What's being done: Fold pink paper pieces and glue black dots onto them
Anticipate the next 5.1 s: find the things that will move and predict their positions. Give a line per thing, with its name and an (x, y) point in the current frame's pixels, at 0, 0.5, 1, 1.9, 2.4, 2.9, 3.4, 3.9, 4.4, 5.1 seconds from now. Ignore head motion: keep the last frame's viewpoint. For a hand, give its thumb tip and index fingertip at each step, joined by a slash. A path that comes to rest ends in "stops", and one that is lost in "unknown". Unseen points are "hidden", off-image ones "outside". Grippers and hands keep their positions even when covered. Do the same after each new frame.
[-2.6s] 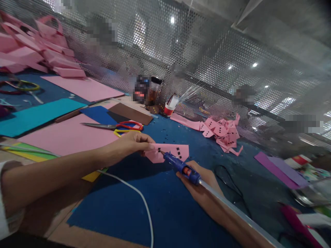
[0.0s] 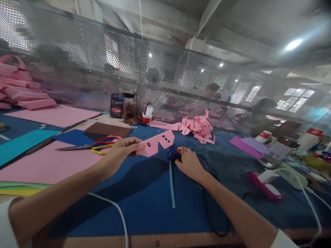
folded pink paper piece with black dots: (157, 142) (159, 145) (166, 146) (161, 146) (161, 147) (161, 148) (162, 146) (160, 148) stops
blue hot glue gun: (175, 155) (167, 153) stops
left hand: (147, 145)/(145, 149) (146, 147)/(145, 151) (156, 151)/(154, 155) (151, 151)/(150, 154) (150, 154)/(152, 155) (152, 155)/(152, 155) (151, 155)/(153, 153) (153, 156)/(151, 157) stops
right hand: (179, 159)/(178, 151) (167, 154)/(168, 151) (160, 153)/(157, 150) (162, 154)/(160, 153) (161, 154)/(160, 156) (162, 155)/(161, 154) (164, 154)/(162, 154) (162, 157)/(161, 156) (161, 158)/(159, 159) (160, 158)/(159, 159)

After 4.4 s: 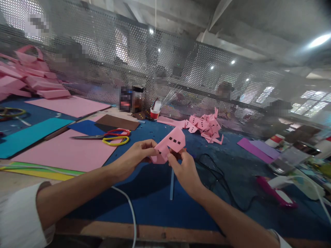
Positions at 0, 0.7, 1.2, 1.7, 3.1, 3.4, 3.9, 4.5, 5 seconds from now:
folded pink paper piece with black dots: (168, 145) (168, 145) (167, 145) (167, 145) (168, 145) (170, 144) (173, 147) (174, 148) (174, 150)
left hand: (163, 152)/(159, 153) (162, 152)/(158, 154) (162, 153)/(158, 154) (161, 154)/(157, 154) (162, 154)/(160, 155) (161, 157)/(162, 154) (163, 160)/(161, 160) (162, 162)/(163, 162) (163, 153)/(163, 161)

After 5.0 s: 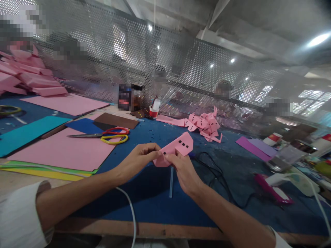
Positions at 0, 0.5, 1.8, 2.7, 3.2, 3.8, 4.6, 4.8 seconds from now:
folded pink paper piece with black dots: (173, 148) (174, 148) (172, 146) (165, 133) (159, 130) (152, 123) (154, 127) (157, 130)
blue hot glue gun: (191, 154) (191, 154) (191, 154) (191, 154) (178, 148) (179, 147) (185, 148) (177, 153)
left hand: (163, 152)/(162, 159) (163, 152)/(163, 159) (162, 151)/(160, 157) (154, 139)/(153, 144) (148, 135)/(148, 138) (142, 129)/(140, 135) (143, 133)/(144, 137) (146, 136)/(146, 140)
right hand: (167, 155)/(166, 152) (166, 155)/(168, 152) (164, 154)/(163, 150) (177, 152)/(175, 149) (187, 155)/(186, 149) (184, 152)/(183, 144) (180, 153)/(184, 147) (173, 158)/(175, 158)

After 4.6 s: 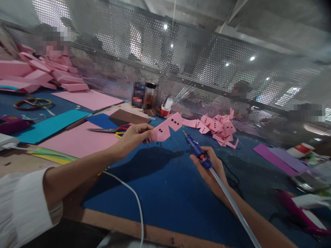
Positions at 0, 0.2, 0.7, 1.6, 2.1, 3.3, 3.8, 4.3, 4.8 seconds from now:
folded pink paper piece with black dots: (167, 127) (170, 130) (173, 134) stops
blue hot glue gun: (200, 153) (191, 157) (186, 159) stops
left hand: (156, 133)/(156, 136) (158, 136)/(158, 139) (161, 139)/(161, 142) stops
right hand: (193, 156)/(197, 151) (185, 162)/(188, 161) (181, 165)/(187, 167) (180, 167)/(186, 167) (180, 166)/(187, 167) (181, 167)/(188, 170) (181, 168)/(189, 171) stops

